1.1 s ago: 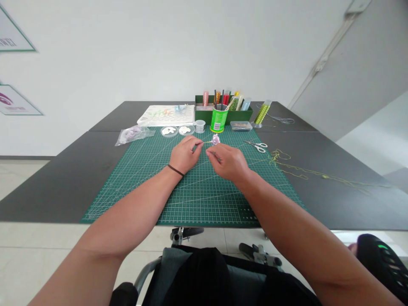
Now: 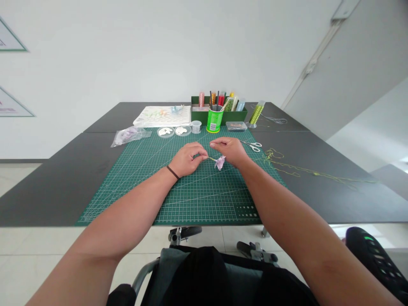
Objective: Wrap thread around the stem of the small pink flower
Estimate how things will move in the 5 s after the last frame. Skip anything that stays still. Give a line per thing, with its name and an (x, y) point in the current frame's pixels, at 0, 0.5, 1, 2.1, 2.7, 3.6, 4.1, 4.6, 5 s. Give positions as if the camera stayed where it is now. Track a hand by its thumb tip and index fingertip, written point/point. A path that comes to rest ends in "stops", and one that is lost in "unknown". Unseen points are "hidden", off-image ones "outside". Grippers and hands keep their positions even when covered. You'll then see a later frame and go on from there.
small pink flower with stem: (219, 162) (216, 151) (207, 134) (213, 156) (220, 162) (217, 147) (209, 136) (209, 139) (212, 155)
left hand: (208, 156)/(207, 158) (203, 147)/(202, 150) (193, 139)/(193, 142) (204, 153)/(204, 154) (207, 157)/(207, 159) (203, 147)/(202, 149) (195, 139)/(195, 142) (196, 142)/(196, 144) (202, 151)/(203, 153)
right hand: (210, 145)/(209, 145) (202, 152)/(205, 155) (200, 156)/(199, 159) (212, 146)/(208, 148) (216, 139)/(214, 142) (204, 151)/(205, 155) (200, 157)/(199, 160) (204, 155)/(202, 159) (211, 147)/(209, 150)

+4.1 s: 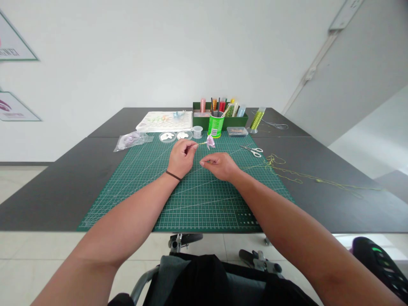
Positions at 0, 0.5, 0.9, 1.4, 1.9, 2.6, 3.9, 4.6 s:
small pink flower with stem: (210, 142) (210, 145) (213, 161) (220, 169) (223, 170) (220, 156) (209, 144) (220, 166)
left hand: (196, 145)/(197, 148) (198, 148)/(198, 150) (204, 157)/(204, 159) (209, 164)/(208, 166) (210, 165)/(209, 167) (206, 155)/(204, 157) (196, 149)/(197, 151) (207, 164)/(206, 165)
right hand: (201, 163)/(200, 165) (205, 161)/(203, 165) (212, 153)/(210, 156) (216, 147)/(214, 149) (215, 148)/(214, 149) (205, 161)/(207, 165) (210, 159)/(206, 162) (221, 142)/(217, 145)

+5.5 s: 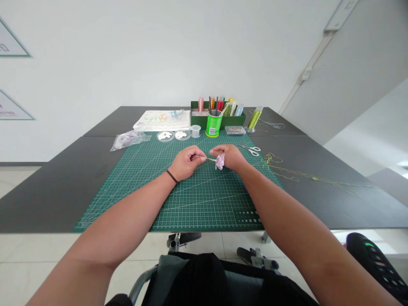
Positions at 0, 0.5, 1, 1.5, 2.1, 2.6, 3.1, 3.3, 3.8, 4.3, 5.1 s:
small pink flower with stem: (219, 162) (208, 140) (203, 137) (209, 146) (217, 163) (220, 170) (219, 162) (216, 155) (204, 136) (207, 142) (218, 164)
left hand: (206, 158)/(204, 160) (194, 145)/(194, 146) (190, 143)/(191, 144) (197, 150)/(197, 152) (204, 160)/(204, 162) (207, 164)/(207, 165) (205, 158)/(204, 160) (202, 153)/(202, 155) (190, 142)/(190, 143) (193, 146)/(194, 148) (205, 160)/(205, 162)
right hand: (210, 152)/(210, 155) (201, 164)/(200, 166) (200, 166)/(199, 170) (209, 156)/(204, 159) (220, 141)/(215, 144) (218, 142)/(216, 143) (208, 154)/(209, 157) (205, 156)/(205, 158) (198, 165)/(197, 168) (202, 162)/(200, 164) (218, 144)/(214, 146)

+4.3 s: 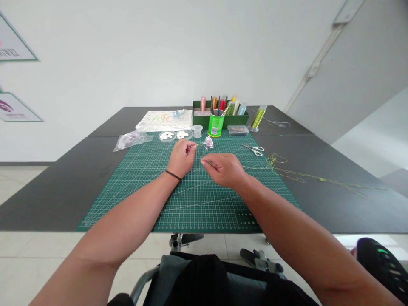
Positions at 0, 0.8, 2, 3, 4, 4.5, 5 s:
small pink flower with stem: (208, 142) (220, 164) (224, 169) (229, 168) (203, 133) (212, 145) (222, 170)
left hand: (194, 146)/(195, 148) (206, 160)/(207, 163) (209, 166)/(208, 168) (213, 166)/(213, 168) (190, 143)/(191, 146) (198, 151)/(197, 154) (207, 166)/(207, 169)
right hand: (203, 163)/(202, 165) (220, 144)/(216, 146) (221, 141)/(219, 142) (215, 146)/(214, 147) (206, 160)/(205, 163) (209, 157)/(207, 160) (217, 146)/(213, 148)

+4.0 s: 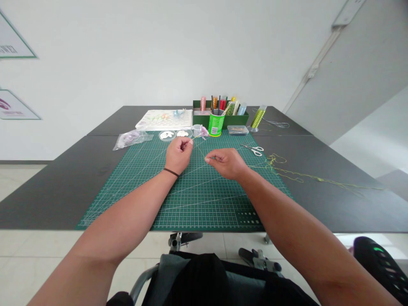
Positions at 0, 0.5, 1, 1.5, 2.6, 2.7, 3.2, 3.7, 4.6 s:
small pink flower with stem: (203, 133) (212, 144) (222, 170) (224, 176) (208, 138) (206, 136) (208, 141) (217, 160) (226, 175)
left hand: (191, 142)/(191, 145) (198, 150)/(197, 153) (207, 165)/(207, 168) (211, 169)/(209, 172) (194, 145)/(194, 147) (193, 144)/(193, 147) (195, 147)/(195, 151) (204, 159)/(203, 162) (212, 169)/(211, 172)
right hand: (206, 159)/(205, 162) (210, 156)/(207, 159) (217, 146)/(213, 148) (216, 146)/(216, 148) (205, 164)/(205, 166) (205, 163)/(204, 166) (206, 162)/(204, 164) (215, 150)/(211, 153) (216, 148)/(215, 149)

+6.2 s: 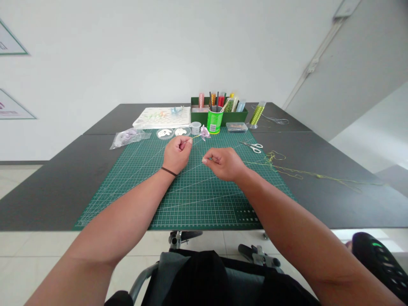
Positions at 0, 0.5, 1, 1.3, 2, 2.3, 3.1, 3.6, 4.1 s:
small pink flower with stem: (204, 133) (213, 143) (220, 170) (222, 173) (222, 166) (218, 153) (203, 133) (210, 140) (212, 156)
left hand: (190, 141)/(191, 144) (198, 149)/(198, 152) (206, 165)/(206, 167) (207, 167)/(207, 169) (207, 161)/(205, 164) (202, 154)/(202, 157) (189, 142)/(190, 143) (196, 147)/(196, 150) (201, 153)/(200, 157)
right hand: (203, 161)/(205, 163) (208, 156)/(207, 160) (213, 147)/(211, 150) (213, 144)/(213, 147) (207, 151)/(209, 154) (204, 159)/(208, 161) (204, 158)/(206, 161) (207, 156)/(206, 161) (211, 150)/(208, 153)

